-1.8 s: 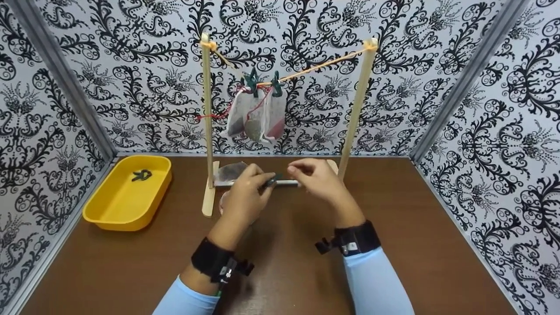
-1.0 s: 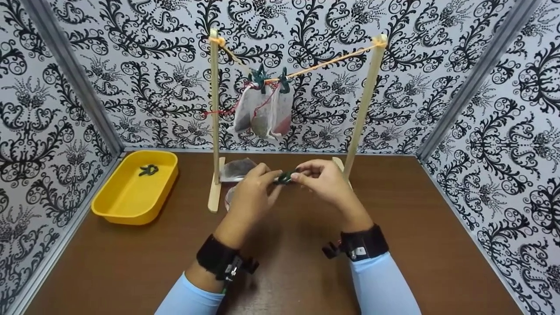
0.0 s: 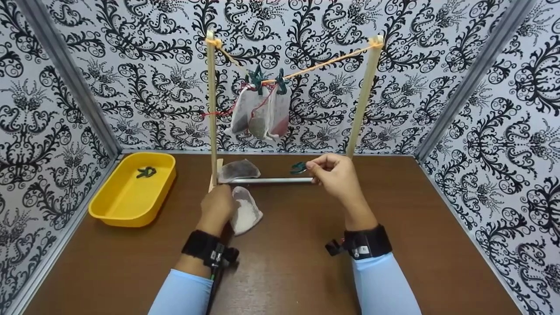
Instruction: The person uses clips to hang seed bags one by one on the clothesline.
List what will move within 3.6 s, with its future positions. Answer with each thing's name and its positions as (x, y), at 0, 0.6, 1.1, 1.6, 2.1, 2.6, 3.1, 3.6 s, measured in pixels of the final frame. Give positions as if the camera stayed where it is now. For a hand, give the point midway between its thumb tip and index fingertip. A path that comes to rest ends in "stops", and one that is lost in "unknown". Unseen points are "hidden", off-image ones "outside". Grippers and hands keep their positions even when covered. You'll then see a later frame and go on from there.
green clothes clip: (299, 167) (303, 166) (305, 164) (306, 160) (317, 99) (304, 68) (299, 81) (300, 82)
mesh bag of white seeds: (245, 211) (268, 187) (280, 190) (286, 163) (304, 124) (295, 103) (299, 108) (302, 116)
left hand: (234, 201) (261, 181) (267, 177) (276, 152) (298, 110) (292, 94) (294, 92) (299, 112)
right hand: (310, 168) (314, 166) (316, 164) (319, 160) (328, 99) (313, 63) (306, 75) (313, 83)

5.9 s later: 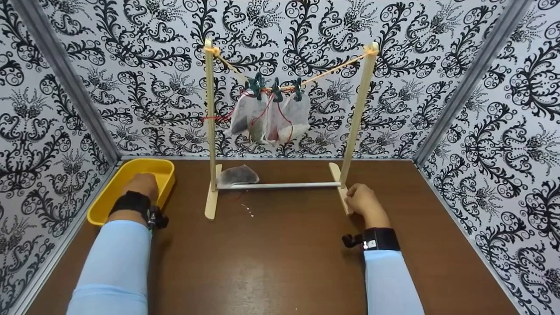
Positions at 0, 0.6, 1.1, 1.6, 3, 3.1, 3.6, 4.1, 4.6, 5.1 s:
green clothes clip: hidden hidden hidden (212, 162) (285, 185) (285, 183) (293, 174) stops
mesh bag of dark seeds: (238, 176) (238, 176) (238, 176) (238, 176) (238, 176) (238, 176) (238, 176) (238, 176) (238, 176) (249, 178)
right hand: (349, 200) (350, 201) (350, 200) (349, 199) (293, 185) (295, 184) (303, 180) stops

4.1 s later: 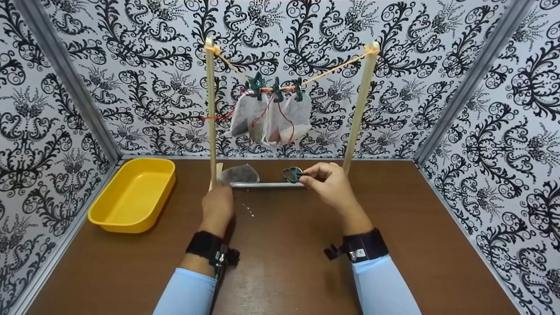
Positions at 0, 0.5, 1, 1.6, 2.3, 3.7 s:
green clothes clip: (293, 175) (294, 175) (294, 174) (298, 171) (301, 169) (242, 66)
mesh bag of dark seeds: (240, 175) (240, 175) (244, 174) (241, 171) (223, 160) (228, 105)
left hand: (226, 196) (231, 200) (229, 187) (233, 161) (209, 142) (227, 79)
right hand: (304, 180) (304, 180) (304, 179) (309, 176) (312, 173) (248, 63)

